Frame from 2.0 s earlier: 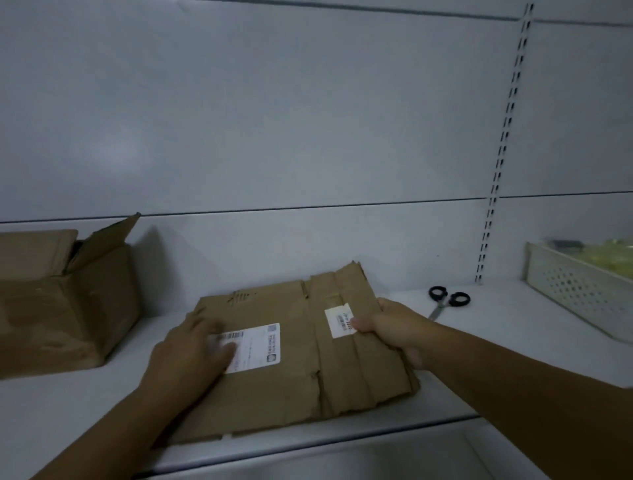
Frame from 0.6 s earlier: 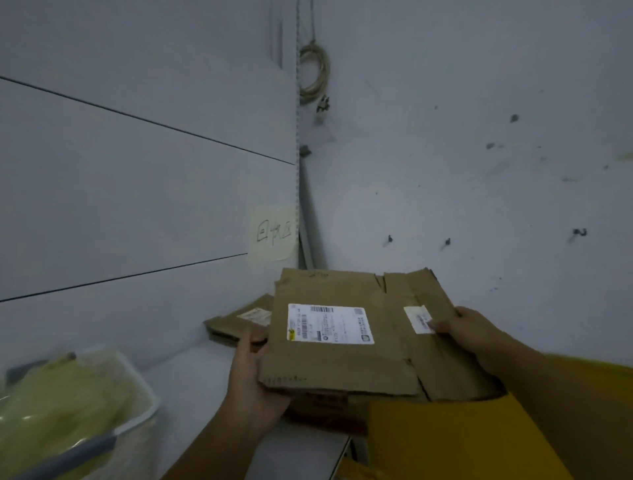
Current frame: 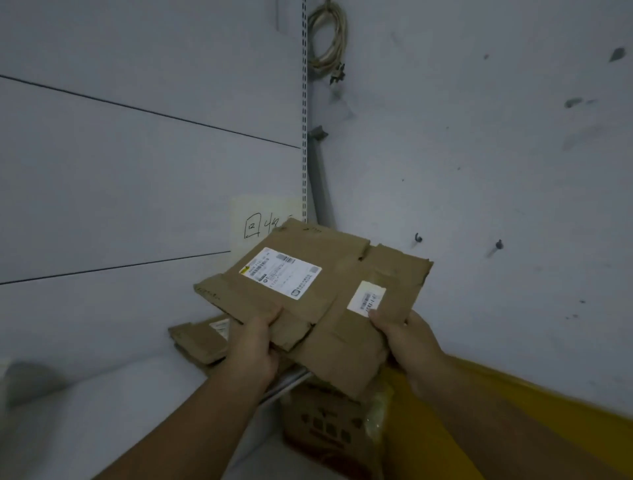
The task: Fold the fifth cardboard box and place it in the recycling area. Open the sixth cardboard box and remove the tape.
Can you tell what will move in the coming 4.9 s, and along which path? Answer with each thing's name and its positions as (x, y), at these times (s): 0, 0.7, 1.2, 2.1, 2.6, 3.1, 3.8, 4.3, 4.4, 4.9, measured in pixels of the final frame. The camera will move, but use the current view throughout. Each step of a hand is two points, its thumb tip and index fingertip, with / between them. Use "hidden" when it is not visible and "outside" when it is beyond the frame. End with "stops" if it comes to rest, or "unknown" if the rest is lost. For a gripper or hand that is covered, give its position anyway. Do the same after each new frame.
flattened cardboard box with white labels: (318, 295) (303, 253) (321, 298) (322, 322) (318, 320) hidden hidden hidden hidden hidden
left hand: (285, 305)/(277, 292) (270, 252)/(262, 241) (281, 290)/(259, 291) (309, 319)/(287, 312) (240, 312)/(223, 309) unknown
right hand: (368, 306)/(372, 301) (358, 243)/(358, 240) (340, 281)/(344, 284) (329, 315)/(315, 309) (297, 303)/(287, 296) unknown

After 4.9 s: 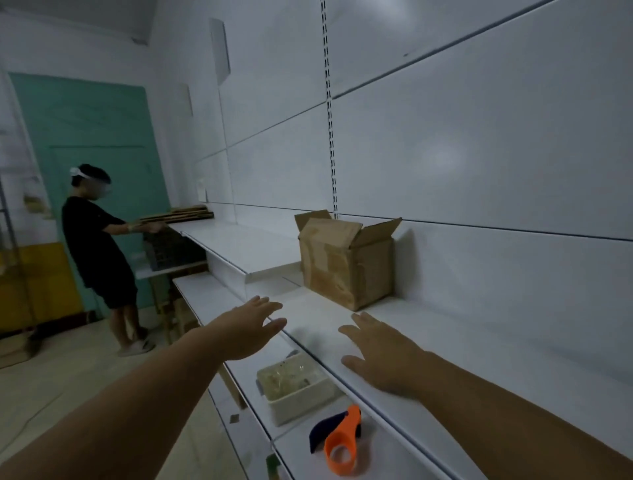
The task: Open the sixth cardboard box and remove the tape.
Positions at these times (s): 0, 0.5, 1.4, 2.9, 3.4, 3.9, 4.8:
stained brown cardboard box: (347, 262) (328, 261) (368, 288) hidden (338, 315) (368, 318) (376, 307)
strip of clear packing tape: hidden hidden (392, 267) (392, 267) (392, 267) (399, 270) (396, 282)
left hand: (286, 318)/(284, 300) (292, 272)/(304, 270) (335, 228)/(345, 213) unknown
right hand: (340, 354)/(337, 320) (325, 253)/(332, 227) (394, 276)/(373, 302) unknown

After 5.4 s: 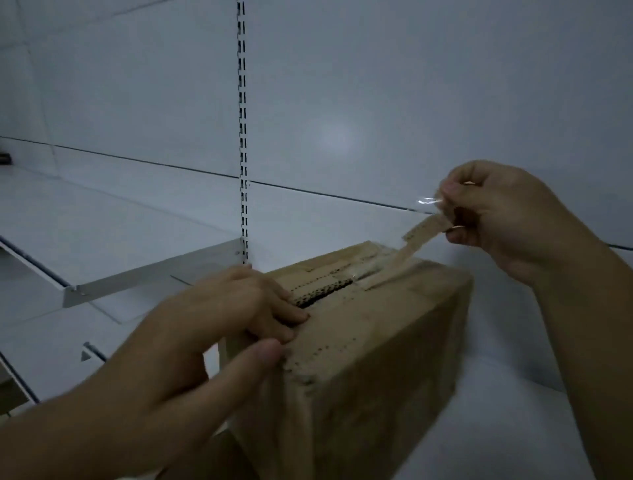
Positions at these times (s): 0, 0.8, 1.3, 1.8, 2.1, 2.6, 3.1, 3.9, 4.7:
stained brown cardboard box: (356, 361) (287, 339) (280, 342) (313, 324) stops
strip of clear packing tape: (415, 238) (438, 207) (468, 194) (505, 180) (531, 161) (401, 160) (506, 243) hidden hidden
left hand: (265, 339)/(285, 318) (304, 233)/(292, 249) (303, 235)/(291, 253) (353, 199)/(356, 196) (527, 233)/(549, 245) (440, 97)/(501, 47) outside unknown
right hand: (439, 179)/(442, 186) (506, 129)/(505, 132) unknown

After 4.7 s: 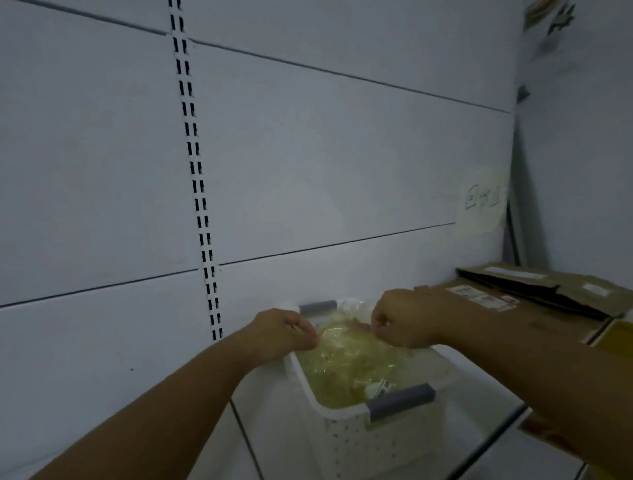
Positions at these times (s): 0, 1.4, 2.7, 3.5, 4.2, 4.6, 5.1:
right hand: (373, 324)/(382, 336) outside unknown

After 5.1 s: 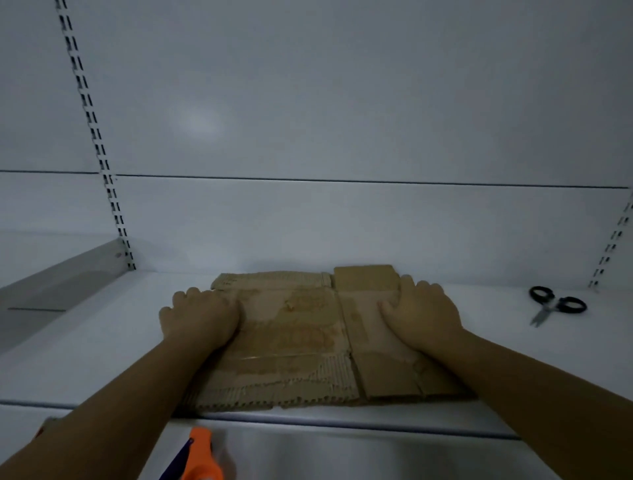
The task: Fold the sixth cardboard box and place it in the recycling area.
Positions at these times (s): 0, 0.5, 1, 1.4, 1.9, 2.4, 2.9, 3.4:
stained brown cardboard box: (321, 338) (349, 340) outside hidden hidden outside outside outside
left hand: (222, 295)/(210, 303) (259, 281)/(251, 300) outside outside outside outside outside outside
right hand: (382, 290)/(399, 290) (447, 297)/(442, 276) outside unknown

